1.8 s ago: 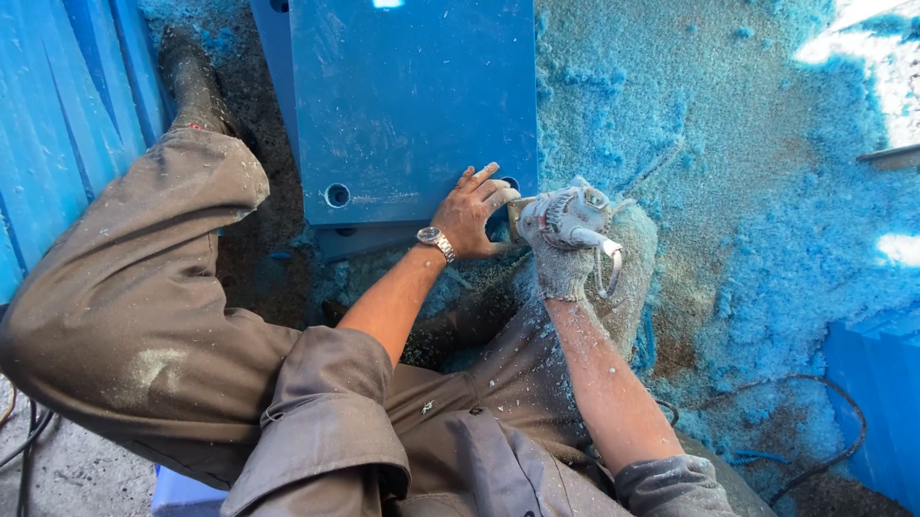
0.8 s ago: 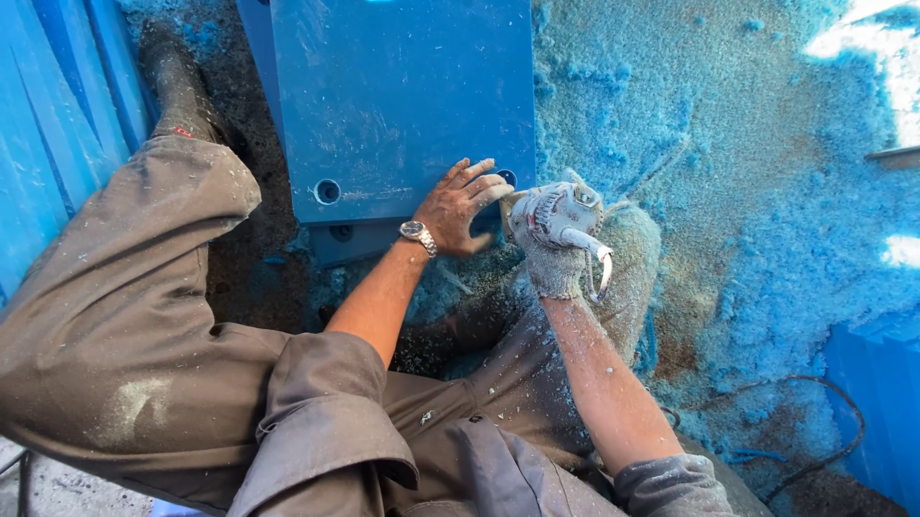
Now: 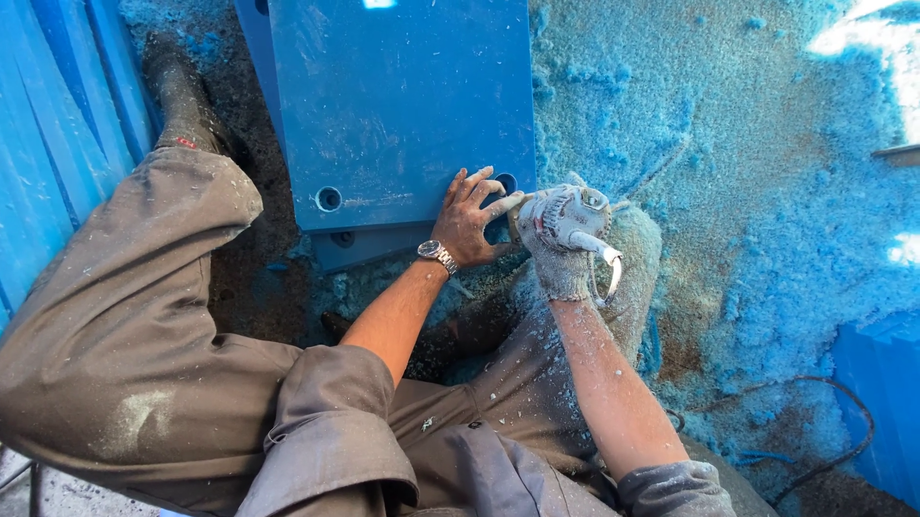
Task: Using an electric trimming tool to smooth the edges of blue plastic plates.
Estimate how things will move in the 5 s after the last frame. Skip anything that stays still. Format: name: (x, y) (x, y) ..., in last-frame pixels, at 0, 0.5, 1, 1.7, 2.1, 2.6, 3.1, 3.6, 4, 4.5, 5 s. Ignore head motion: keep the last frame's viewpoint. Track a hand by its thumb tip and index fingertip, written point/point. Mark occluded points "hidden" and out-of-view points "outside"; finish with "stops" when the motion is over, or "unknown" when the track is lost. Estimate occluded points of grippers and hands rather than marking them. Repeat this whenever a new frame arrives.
corded electric trimmer: (565, 217) (568, 217) (572, 218) (572, 221) (571, 213) (569, 207) (574, 202) (574, 196) (576, 189) (577, 178) (579, 170)
left hand: (517, 250)/(521, 198) (516, 249)/(523, 196) (519, 247)/(525, 196) (523, 245)/(503, 192) (530, 238)/(502, 190) (528, 229)/(502, 192) stops
right hand: (576, 235)/(563, 213) (566, 229)/(560, 206) (536, 225)/(539, 205) (571, 229)/(564, 204) (590, 227)/(579, 205) (578, 206)/(568, 188) (557, 202)/(555, 184) (532, 200)/(544, 181) (531, 200)/(549, 180) (528, 187)/(549, 163) (528, 181)/(556, 156)

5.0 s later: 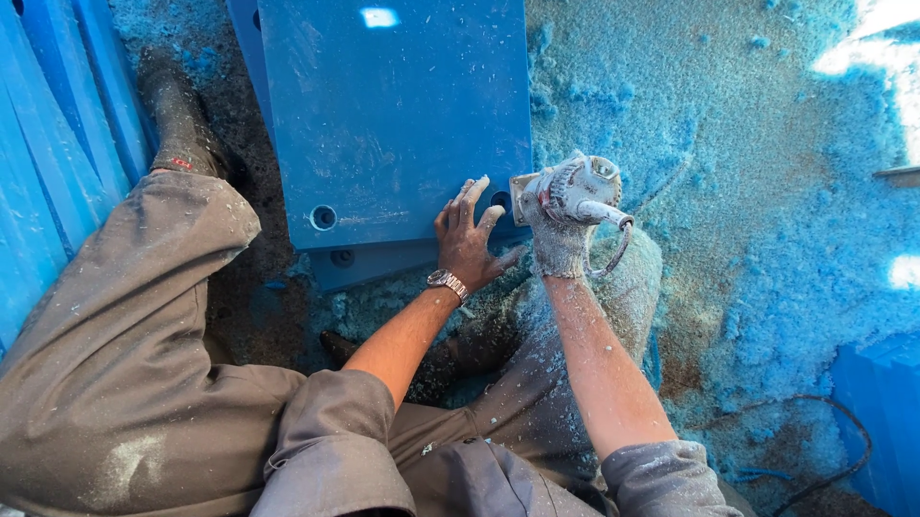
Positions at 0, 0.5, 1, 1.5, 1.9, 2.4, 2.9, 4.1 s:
corded electric trimmer: (575, 190) (576, 182) (576, 173) (576, 163) (577, 153) (576, 144) (576, 134) (574, 102)
right hand: (525, 201)/(552, 175) (525, 193)/(552, 168) (527, 185)/(551, 163) (526, 176)/(552, 156) (528, 171)/(555, 155) (525, 161)/(558, 141) (523, 152)/(553, 130) (521, 120)/(556, 101)

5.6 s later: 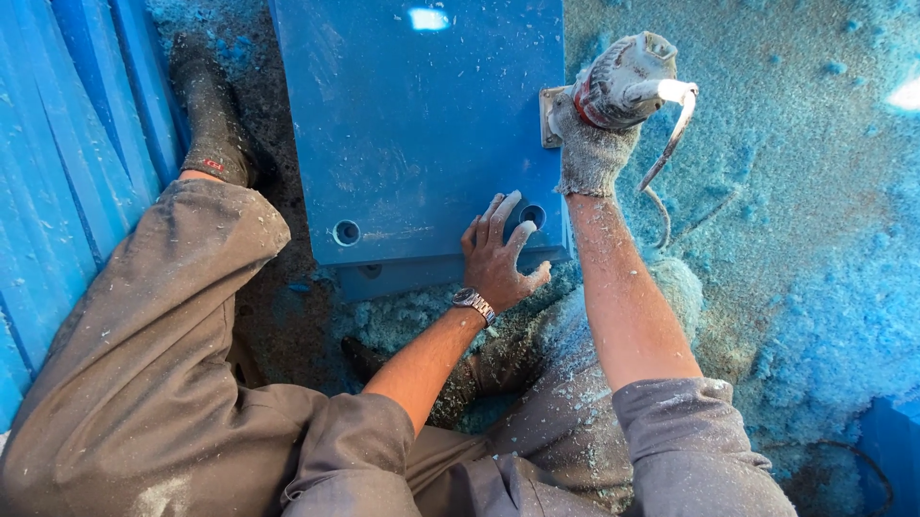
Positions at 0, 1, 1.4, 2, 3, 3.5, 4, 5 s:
corded electric trimmer: (618, 85) (613, 56) (614, 48) (599, 180) (591, 209) (591, 204) (593, 198) (597, 178)
blue plastic plate with corner holes: (424, 113) (424, 113) (424, 113) (429, 168) (424, 161) stops
left hand: (547, 266)/(531, 231) (547, 262)/(531, 228) (545, 263)/(531, 228) (518, 353)/(513, 314) (500, 162)/(532, 65) (500, 148)/(533, 56) stops
right hand: (561, 106)/(598, 88) (557, 80)/(600, 61) (559, 74)/(597, 53) (550, 194)/(586, 170) (544, 211)/(560, 198) (543, 207)/(562, 193) (542, 198)/(563, 185) (545, 182)/(572, 169)

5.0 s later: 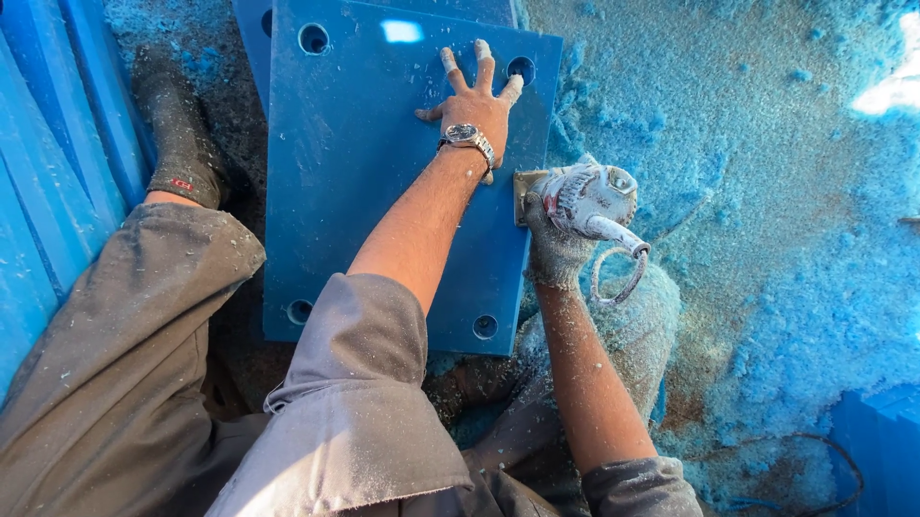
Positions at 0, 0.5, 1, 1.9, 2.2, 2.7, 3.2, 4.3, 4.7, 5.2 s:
corded electric trimmer: (584, 198) (587, 187) (588, 174) (597, 150) (600, 144) (602, 131) (605, 118) (589, 178) (601, 142) (610, 99)
left hand: (487, 164)/(518, 74) (483, 153)/(518, 71) (484, 137)/(518, 69) (486, 134)/(519, 66) (486, 137)/(521, 64) (485, 131)/(520, 64) (486, 126)/(521, 63) stops
right hand: (531, 202)/(558, 188) (533, 189)/(561, 174) (532, 177)/(565, 156) (539, 155)/(570, 133) (542, 148)/(572, 127) (544, 137)/(575, 122) (547, 124)/(579, 108) (536, 177)/(566, 157) (563, 143)/(580, 122) (549, 113)/(590, 92)

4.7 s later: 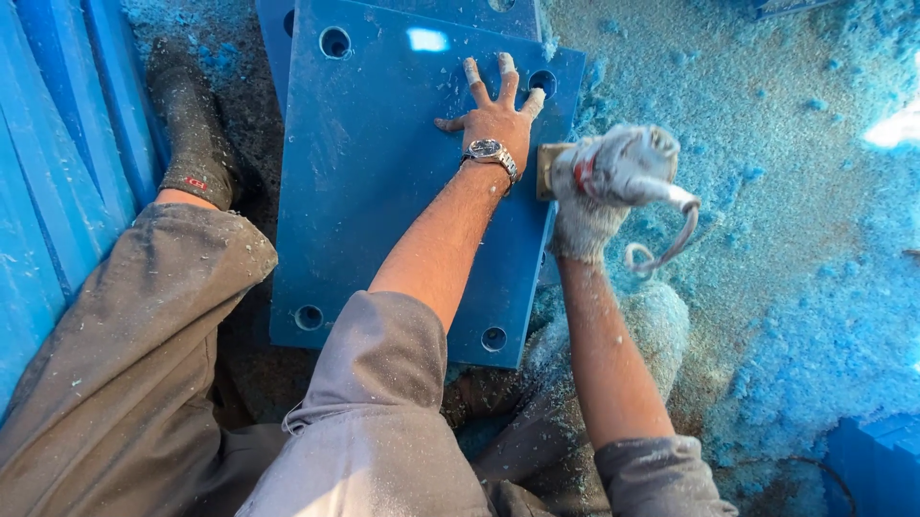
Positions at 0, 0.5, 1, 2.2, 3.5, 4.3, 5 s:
corded electric trimmer: (618, 167) (628, 123) (632, 117) (639, 98) (648, 73) (654, 50) (660, 34)
left hand: (501, 139)/(541, 84) (504, 137)/(542, 81) (507, 139)/(544, 82) (510, 143)/(545, 83) (513, 143)/(546, 85) (519, 137)/(546, 85) (521, 136)/(548, 84)
right hand: (580, 166)/(597, 145) (566, 134)/(607, 115) (570, 125)/(610, 108) (575, 108)/(617, 93) (583, 84)/(622, 73) (589, 67)/(641, 56) (593, 51)/(640, 40)

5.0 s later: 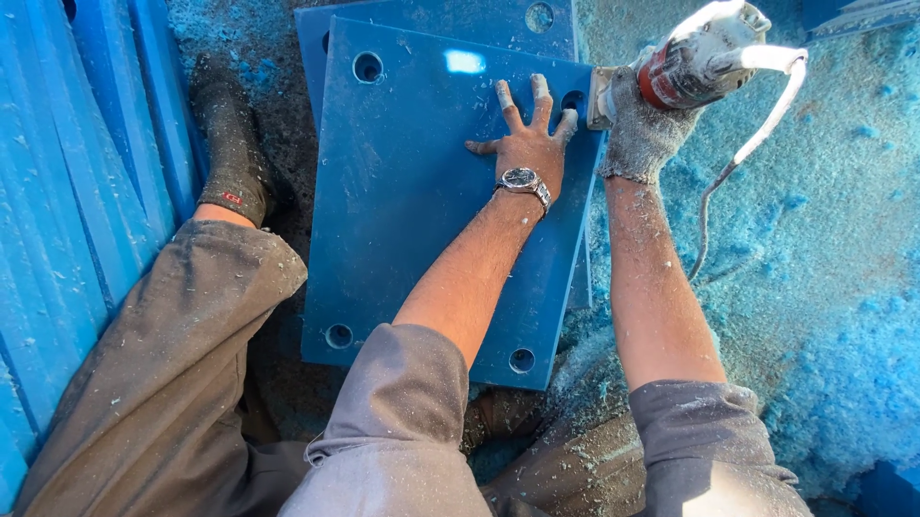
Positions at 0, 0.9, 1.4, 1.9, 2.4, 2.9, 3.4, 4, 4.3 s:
corded electric trimmer: (691, 62) (698, 48) (698, 43) (698, 38) (699, 34) (677, 139) (720, 24) (807, 324) (815, 392)
blue plastic plate with corner holes: (451, 197) (454, 196) (456, 199) (456, 200) (454, 201) (452, 205) (456, 213) (442, 243) (460, 251)
left hand: (546, 160)/(574, 109) (546, 163)/(576, 110) (545, 160)/(577, 110) (547, 165)/(578, 114) (545, 164)/(576, 116) (548, 173)/(578, 120) (551, 177)/(582, 124) (595, 255)/(605, 175) (595, 316)/(635, 258)
right hand: (622, 78)/(670, 67) (629, 63)/(685, 51) (632, 59)/(691, 47) (633, 55)/(690, 43) (635, 51)/(688, 36) (612, 138)/(654, 121) (648, 47)/(703, 30) (782, 331)/(823, 281) (781, 399)/(836, 355)

